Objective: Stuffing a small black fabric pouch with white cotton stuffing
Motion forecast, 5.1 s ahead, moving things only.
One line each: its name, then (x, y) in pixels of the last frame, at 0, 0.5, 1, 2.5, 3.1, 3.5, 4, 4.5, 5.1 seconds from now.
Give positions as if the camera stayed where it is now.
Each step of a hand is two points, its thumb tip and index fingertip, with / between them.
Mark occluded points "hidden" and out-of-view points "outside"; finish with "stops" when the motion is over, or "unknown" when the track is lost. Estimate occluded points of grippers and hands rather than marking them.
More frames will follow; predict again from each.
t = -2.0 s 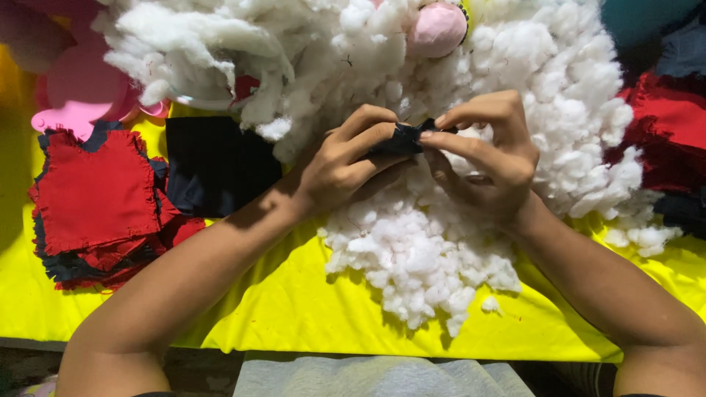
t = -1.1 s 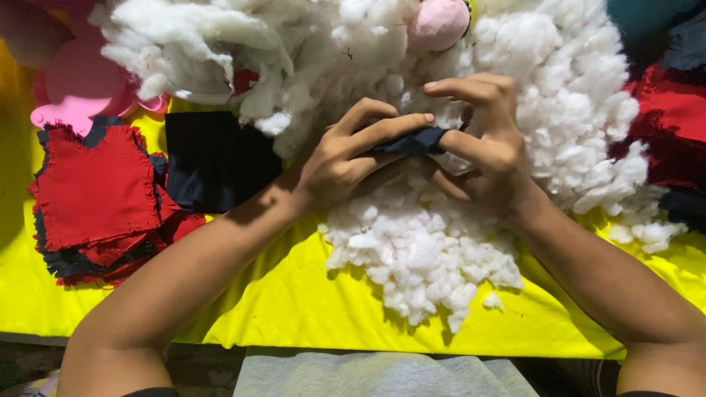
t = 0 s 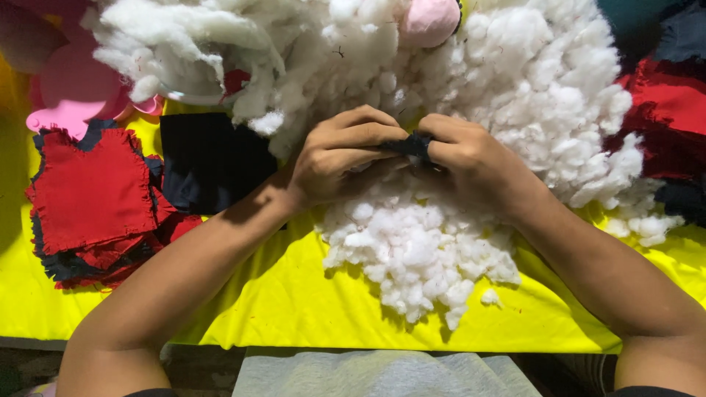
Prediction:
small black fabric pouch: (408, 146) (399, 120) (408, 129) (399, 129) (392, 156) (391, 145) (396, 141) (406, 129) (401, 135)
left hand: (408, 154)/(401, 159) (393, 137)/(388, 137) (395, 154)/(410, 137) (386, 165)/(372, 81) (391, 171)/(410, 145) (401, 167)/(407, 137) (380, 174)/(399, 119) (392, 151)/(389, 124) (396, 155)/(374, 154)
right hand: (414, 154)/(435, 159) (412, 144)/(415, 134) (413, 147)/(418, 139) (415, 137)/(443, 106) (408, 188)/(427, 162) (410, 155)/(427, 148) (406, 156)/(436, 109) (417, 142)/(475, 84) (436, 145)/(491, 85)

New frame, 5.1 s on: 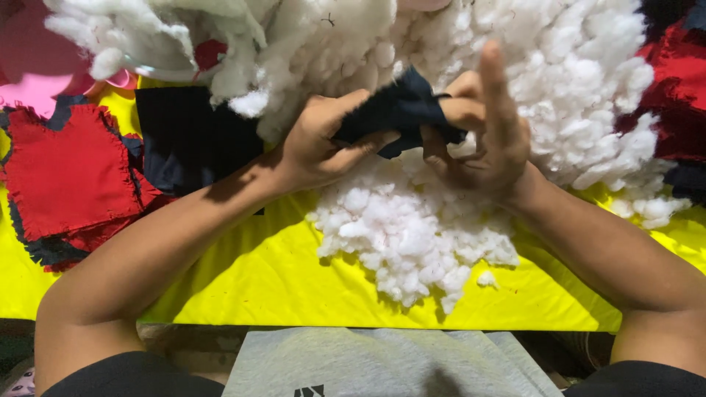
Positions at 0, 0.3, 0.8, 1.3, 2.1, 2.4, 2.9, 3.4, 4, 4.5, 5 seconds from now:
small black fabric pouch: (397, 112) (388, 105) (344, 56) (354, 57) (355, 63) (361, 64) (372, 62) (367, 79) (371, 83) (377, 91) (381, 100)
left hand: (391, 135)/(368, 133) (383, 122)/(364, 120) (334, 83)/(324, 45) (360, 99)/(340, 67) (387, 118)/(347, 80) (386, 114)/(340, 81) (392, 115)/(344, 42) (388, 109)/(353, 43) (391, 108)/(361, 41) (392, 107)/(365, 46) (396, 121)/(368, 53)
right hand: (435, 123)/(499, 58) (441, 141)/(447, 79) (373, 132)/(386, 118) (390, 121)/(403, 113) (405, 111)/(415, 106) (426, 110)/(421, 112) (426, 93)/(431, 96) (402, 109)/(400, 107) (419, 91)/(426, 98) (439, 76)/(440, 93) (448, 78)/(448, 87)

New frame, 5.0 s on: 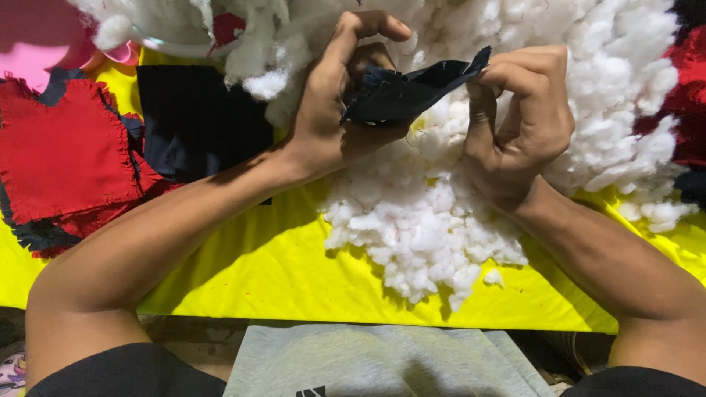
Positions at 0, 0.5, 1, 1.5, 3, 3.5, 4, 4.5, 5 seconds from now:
small black fabric pouch: (408, 92) (408, 95) (388, 90) (405, 108) (409, 112) (410, 113) (411, 111) (411, 119) (406, 115)
small white cotton tuft: hidden hidden hidden (494, 105) (450, 148) (458, 150) (451, 146) (447, 149) (457, 158)
left hand: (421, 115)/(399, 39) (422, 105)/(398, 46) (413, 96)/(410, 61) (417, 118)/(420, 53) (412, 143)/(420, 71) (412, 142)/(420, 76) (416, 139)/(420, 73) (414, 146)/(426, 86) (413, 150)/(426, 81)
right hand: (483, 71)/(482, 81) (505, 66)/(505, 71) (533, 72)/(512, 36) (494, 104)/(508, 104) (461, 170)/(471, 155) (464, 172)/(477, 155) (463, 163)/(472, 152) (459, 152)/(464, 147) (475, 170)/(486, 158)

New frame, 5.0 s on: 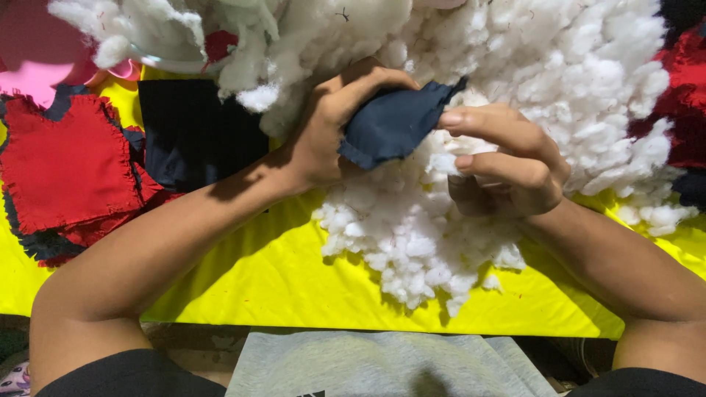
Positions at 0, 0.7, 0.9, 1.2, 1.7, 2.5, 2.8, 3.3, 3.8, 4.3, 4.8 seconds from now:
small black fabric pouch: (395, 122) (394, 119) (392, 120) (397, 128) (401, 135) (398, 133) (398, 135) (397, 135) (402, 140) (398, 135) (378, 100)
small white cotton tuft: (443, 164) (434, 169) (427, 168) (419, 170) (433, 169) hidden hidden hidden hidden hidden hidden
left hand: (402, 157)/(413, 90) (404, 156)/(413, 92) (400, 154)/(411, 89) (409, 166)/(414, 93) (407, 162)/(417, 97) (403, 162)/(420, 94) (406, 164)/(421, 102) (410, 158)/(421, 102) (414, 159)/(421, 106) (411, 170)/(418, 106) (386, 132)/(393, 68)
right hand: (461, 176)/(471, 164) (451, 179)/(457, 167) (447, 174)/(449, 166) (431, 175)/(432, 164) (438, 177)/(452, 163) (439, 150)/(445, 143) (435, 145)/(448, 148) (410, 181)/(409, 160) (418, 184)/(452, 156) (420, 181)/(458, 97) (455, 117)/(479, 76)

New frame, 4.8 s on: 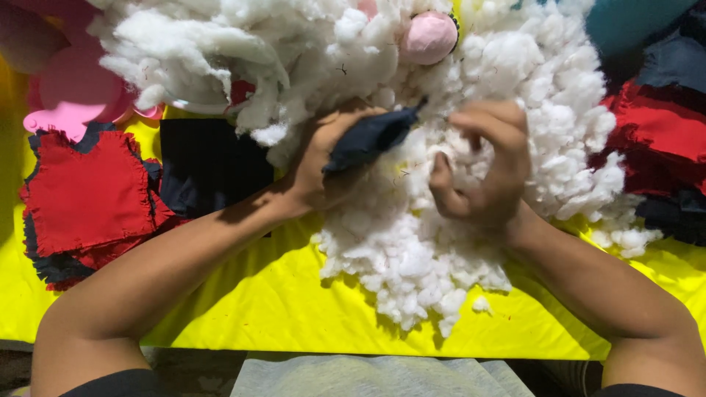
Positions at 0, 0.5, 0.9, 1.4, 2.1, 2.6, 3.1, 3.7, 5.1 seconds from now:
small black fabric pouch: (373, 137) (373, 149) (371, 148) (357, 133) (358, 136) (375, 146) (383, 159) (390, 164) (391, 164)
small white cotton tuft: hidden hidden hidden hidden hidden (487, 142) (459, 159) (424, 180) (429, 175)
left hand: (380, 163)/(385, 111) (396, 174)/(392, 119) (392, 162)/(398, 124) (394, 140)/(392, 137) (391, 151)/(391, 139) (397, 161)/(403, 141) (391, 185)/(406, 140) (397, 189)/(405, 145) (390, 187)/(402, 149)
right hand: (438, 150)/(455, 118) (416, 148)/(415, 154) (419, 136)/(419, 136) (398, 151)/(403, 135) (393, 158)/(407, 136) (487, 139)/(471, 133) (470, 166)/(450, 144) (422, 176)/(433, 187) (424, 201)/(432, 173)

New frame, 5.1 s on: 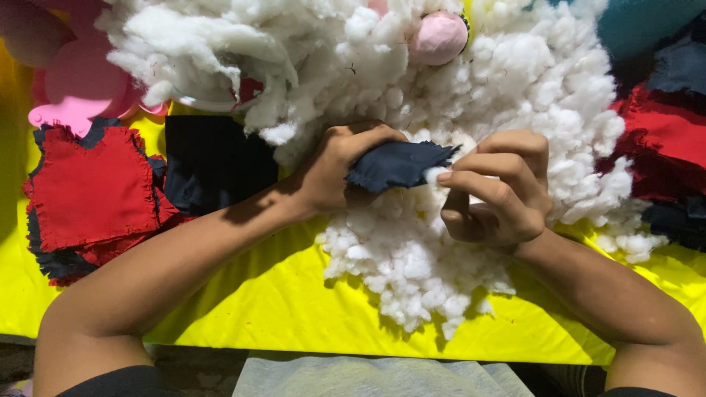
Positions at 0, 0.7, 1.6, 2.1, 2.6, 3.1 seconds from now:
small white cotton tuft: (437, 176) (424, 188) hidden hidden hidden hidden
left hand: (396, 187)/(409, 149) (398, 190)/(411, 149) (401, 167)/(404, 145) (399, 167)/(399, 165) (385, 152)/(400, 141) (379, 149)/(404, 145)
right hand: (432, 203)/(440, 174) (414, 186)/(425, 189) (404, 172)/(431, 162) (397, 185)/(409, 182) (401, 175)/(417, 184) (408, 175)/(417, 179)

